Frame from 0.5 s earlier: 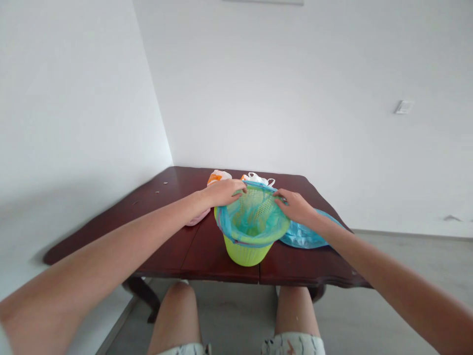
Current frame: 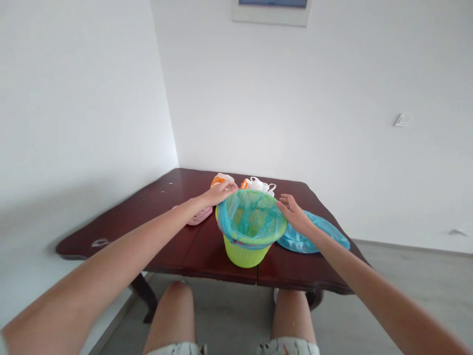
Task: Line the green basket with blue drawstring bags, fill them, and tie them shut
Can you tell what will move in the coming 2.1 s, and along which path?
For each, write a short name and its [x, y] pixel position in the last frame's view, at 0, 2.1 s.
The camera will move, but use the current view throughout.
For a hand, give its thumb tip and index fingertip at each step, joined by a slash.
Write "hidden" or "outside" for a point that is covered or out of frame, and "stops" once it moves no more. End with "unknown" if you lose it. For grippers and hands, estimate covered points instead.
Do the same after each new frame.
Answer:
right hand: [276, 203]/[276, 198] [252, 226]/[257, 232]

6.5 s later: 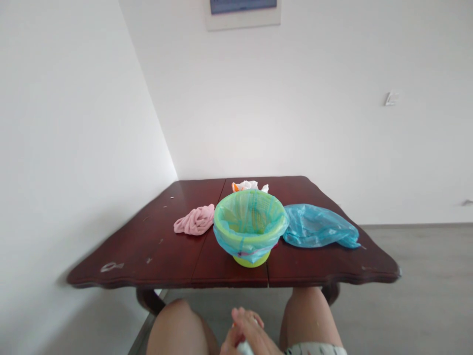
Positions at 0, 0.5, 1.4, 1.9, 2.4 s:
crumpled white and orange plastic bag: [245, 340] [252, 344] [246, 225] stops

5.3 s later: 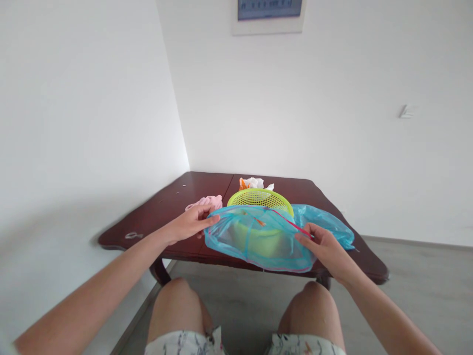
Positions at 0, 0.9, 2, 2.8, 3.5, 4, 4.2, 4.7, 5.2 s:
blue drawstring bag: [259, 236] [263, 227] [263, 227] [265, 229] [261, 231] [268, 232] [269, 218] [270, 210] [255, 227]
left hand: [223, 219]/[216, 220] [256, 240]/[248, 234] [249, 232]/[242, 238] [250, 237]/[244, 232] [225, 222]/[228, 219] [236, 210]/[240, 228] [215, 193]/[218, 209] [216, 156]/[228, 172] [288, 200]/[278, 191]
right hand: [294, 232]/[310, 242] [255, 243]/[251, 251] [251, 244]/[253, 255] [250, 244]/[256, 248] [285, 223]/[285, 232] [311, 211]/[302, 217] [339, 204]/[336, 201] [329, 189]/[365, 164] [267, 199]/[254, 194]

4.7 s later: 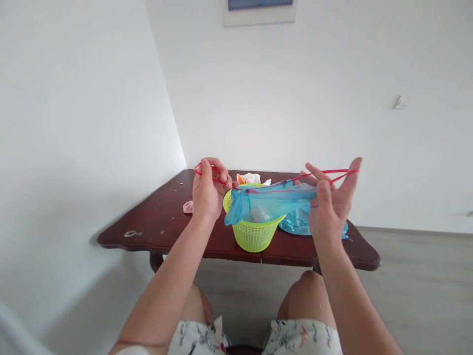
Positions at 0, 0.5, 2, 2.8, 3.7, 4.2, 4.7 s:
blue drawstring bag: [262, 203] [248, 219] [253, 212] [255, 218] [257, 219] [248, 216] [245, 207]
left hand: [207, 151]/[221, 167] [279, 192]/[271, 184] [252, 172]/[265, 186] [254, 193]/[269, 186] [228, 201]/[264, 201] [234, 217]/[236, 211] [232, 200]/[235, 204]
right hand: [318, 181]/[353, 155] [259, 192]/[246, 188] [270, 208]/[268, 208] [256, 192]/[253, 203] [280, 189]/[278, 192] [284, 205]/[281, 211] [281, 265]/[280, 261]

